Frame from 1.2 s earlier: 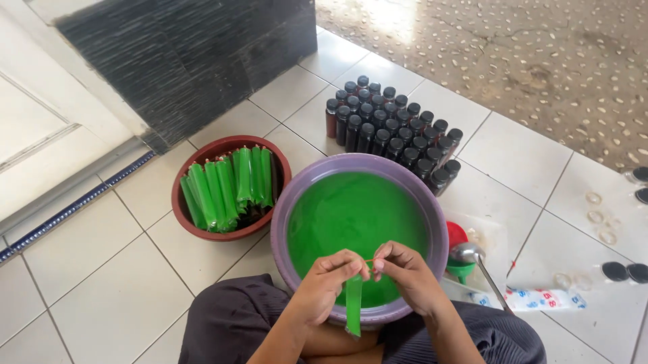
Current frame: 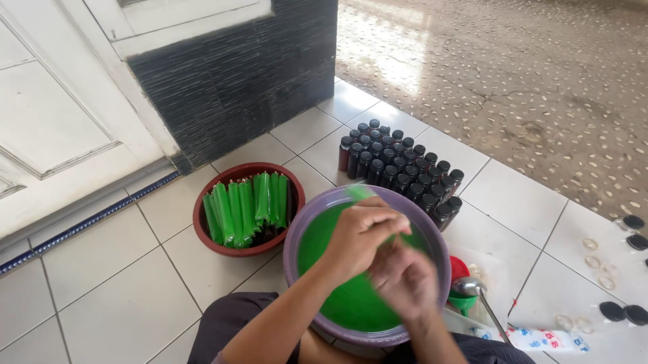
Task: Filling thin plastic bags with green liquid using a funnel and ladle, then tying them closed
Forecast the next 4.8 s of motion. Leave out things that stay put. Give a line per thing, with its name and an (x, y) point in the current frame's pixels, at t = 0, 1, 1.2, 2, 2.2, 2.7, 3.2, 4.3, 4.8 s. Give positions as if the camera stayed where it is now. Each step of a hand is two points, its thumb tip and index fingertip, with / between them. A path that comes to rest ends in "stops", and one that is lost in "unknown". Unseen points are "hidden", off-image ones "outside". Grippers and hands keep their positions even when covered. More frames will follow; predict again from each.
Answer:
thin plastic bag of green liquid: (364, 200) (384, 309) (404, 209) (448, 234) (372, 288) (373, 218) (392, 250) (352, 309) (353, 293)
left hand: (405, 223)/(408, 230) (385, 246)/(387, 257) (385, 241)/(386, 250) (397, 250)/(400, 258) (386, 244)/(389, 250) (389, 243)/(391, 255) (365, 258)/(370, 271) (350, 281)/(357, 285) (353, 271)/(360, 279)
right hand: (390, 268)/(396, 268) (394, 255)/(399, 267) (379, 271)/(387, 279) (393, 272)/(393, 282) (420, 246)/(418, 256) (415, 255)/(413, 264) (382, 287)/(392, 299) (353, 314)/(363, 313) (355, 313)/(368, 311)

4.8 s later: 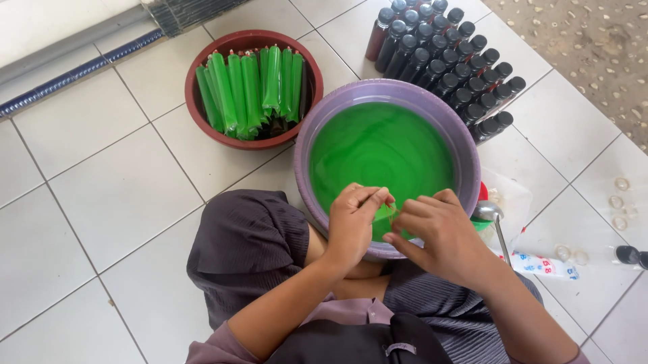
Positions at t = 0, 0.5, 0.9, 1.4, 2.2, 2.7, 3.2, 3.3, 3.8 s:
thin plastic bag of green liquid: (383, 213) (389, 216) (393, 216) (390, 211) (385, 209) (378, 219) (334, 150) (290, 110) (257, 68)
left hand: (385, 189)/(392, 198) (393, 208)/(391, 207) (393, 207)/(385, 216) (395, 195)/(391, 202) (401, 218)/(401, 199) (387, 180)/(382, 166) (341, 161)/(331, 151) (301, 124)/(302, 123) (261, 93)/(257, 79)
right hand: (384, 237)/(400, 236) (417, 217)/(404, 207) (390, 217)/(393, 210) (403, 203)/(401, 201) (400, 206)/(404, 206) (383, 215)/(404, 193) (340, 223)/(347, 184) (339, 225)/(345, 185) (389, 234)/(389, 215)

